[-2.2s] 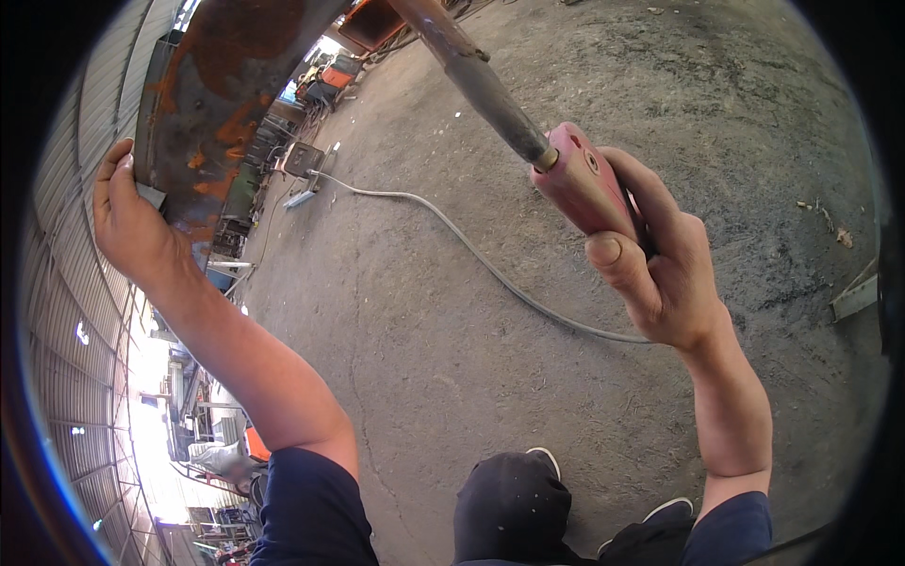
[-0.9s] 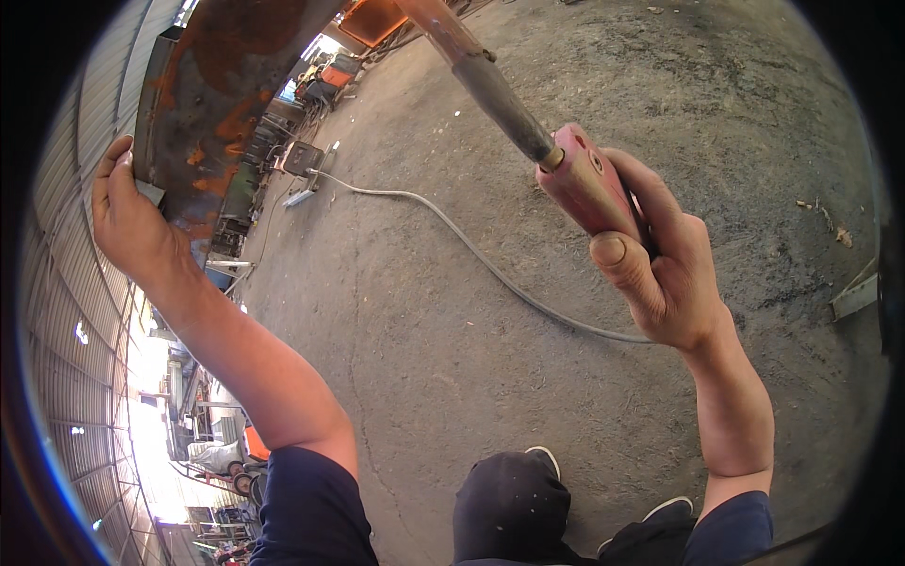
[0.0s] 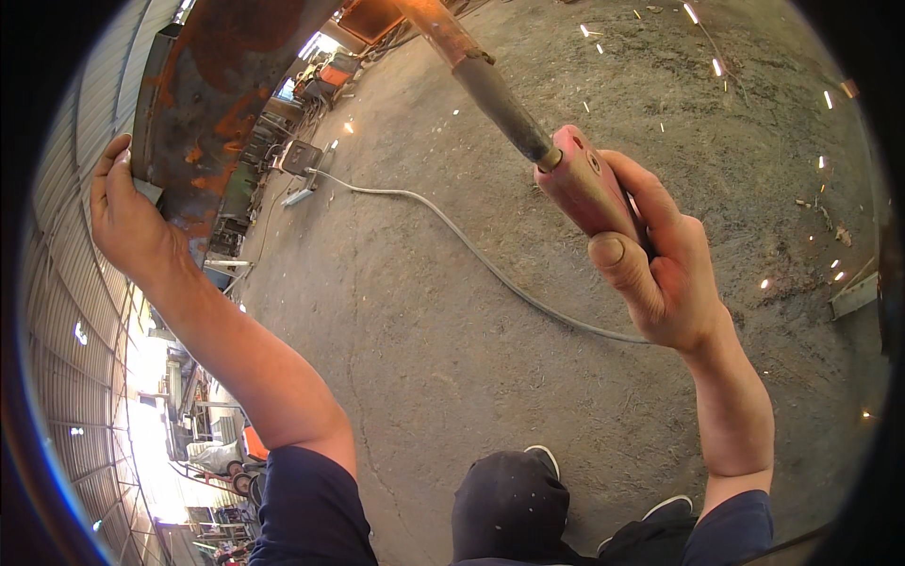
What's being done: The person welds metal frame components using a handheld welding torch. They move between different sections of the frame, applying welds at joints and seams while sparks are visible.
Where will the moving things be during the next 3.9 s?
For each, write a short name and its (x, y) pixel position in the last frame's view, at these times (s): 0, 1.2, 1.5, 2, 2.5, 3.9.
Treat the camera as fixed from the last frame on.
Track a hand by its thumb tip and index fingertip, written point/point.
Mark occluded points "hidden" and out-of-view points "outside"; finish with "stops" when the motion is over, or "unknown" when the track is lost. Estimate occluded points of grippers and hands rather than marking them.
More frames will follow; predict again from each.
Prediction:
red-handled welding torch with cable: (578, 177) (575, 188) (582, 170) (576, 166) (580, 163) (577, 224)
right hand: (581, 246)/(593, 160) (580, 254)/(591, 166) (585, 249)/(599, 159) (578, 239)/(599, 153) (578, 239)/(601, 149) (585, 282)/(592, 202)

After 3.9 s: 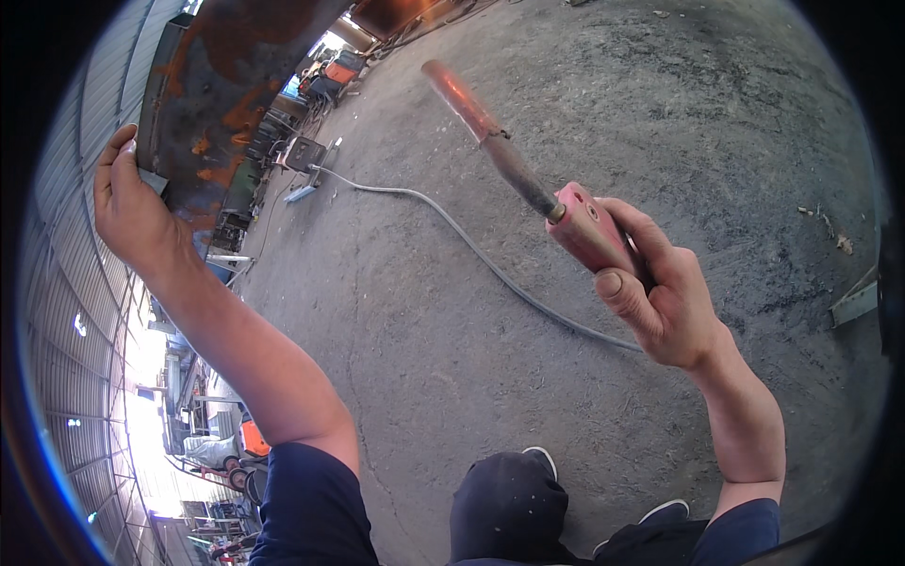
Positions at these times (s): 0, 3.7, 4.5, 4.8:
red-handled welding torch with cable: (583, 226) (583, 244) (523, 351) (447, 534)
left hand: (126, 156)/(137, 128) (136, 195)/(135, 186) (170, 172)/(174, 175) (152, 220)/(147, 191)
right hand: (590, 284)/(597, 205) (607, 299)/(607, 230) (517, 406)/(533, 329) outside/(461, 501)

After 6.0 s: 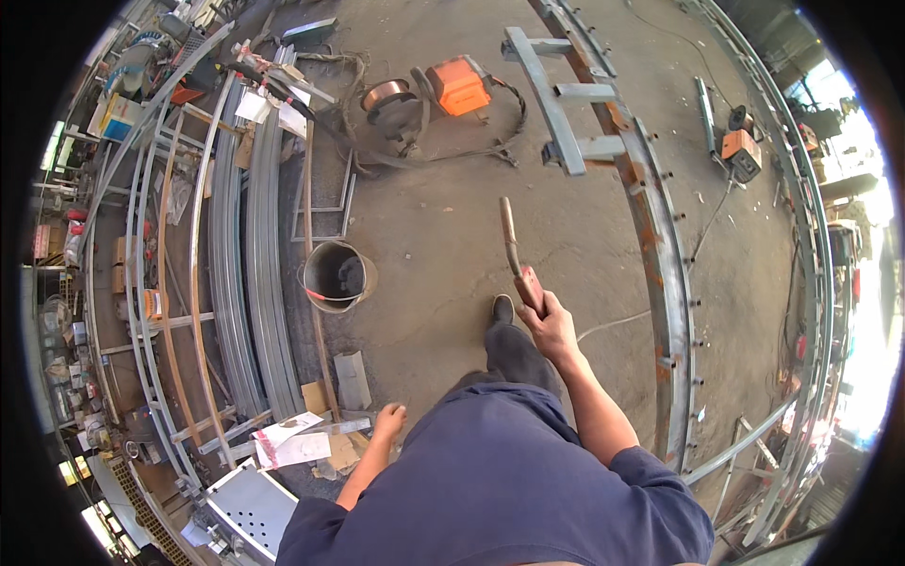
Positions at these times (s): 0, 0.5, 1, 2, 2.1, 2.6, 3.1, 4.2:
red-handled welding torch with cable: (526, 282) (438, 108) (399, 20) outside outside outside outside outside
left hand: (404, 407)/(403, 405) (361, 306)/(364, 308) (320, 204)/(325, 208) (337, 89)/(336, 97) (343, 74)/(343, 81) (349, 46)/(350, 52) (343, 32)/(345, 39) outside
right hand: (520, 307)/(535, 307) (429, 126)/(447, 119) (396, 29)/(416, 18) outside outside outside outside outside

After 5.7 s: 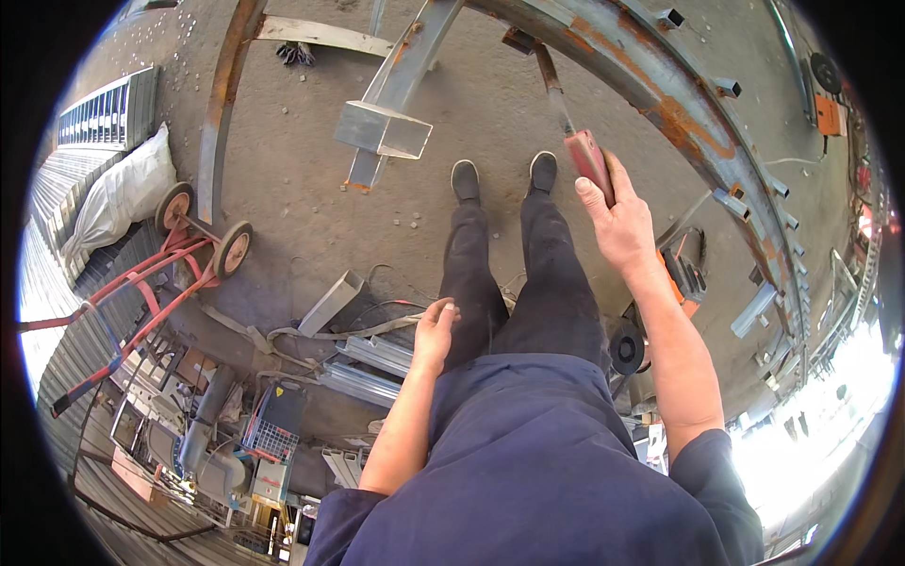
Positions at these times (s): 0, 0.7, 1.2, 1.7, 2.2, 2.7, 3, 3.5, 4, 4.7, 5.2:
red-handled welding torch with cable: (584, 151) (580, 144) (576, 143) (577, 142) (580, 145) (583, 140) (590, 134) stops
left hand: (450, 304)/(453, 299) (443, 306)/(447, 302) (439, 307)/(443, 302) (423, 329)/(427, 327) (423, 338)/(426, 336) (424, 337)/(426, 336) (423, 335)/(426, 333) stops
right hand: (578, 178)/(604, 152) (573, 171)/(600, 148) (570, 171)/(594, 151) (574, 172)/(599, 150) (578, 171)/(600, 150) (581, 167)/(604, 148) stops

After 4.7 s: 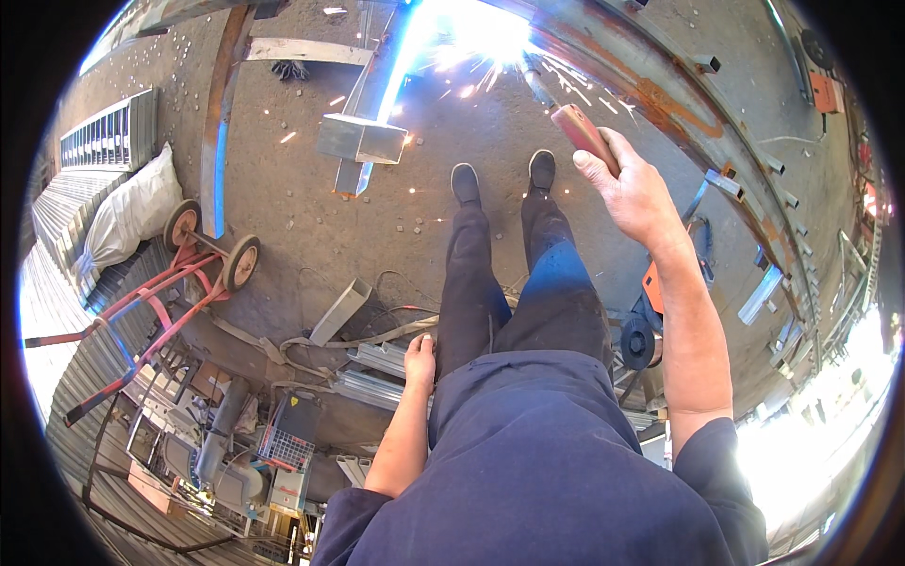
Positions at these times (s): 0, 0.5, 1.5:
red-handled welding torch with cable: (574, 127) (573, 125) (584, 181)

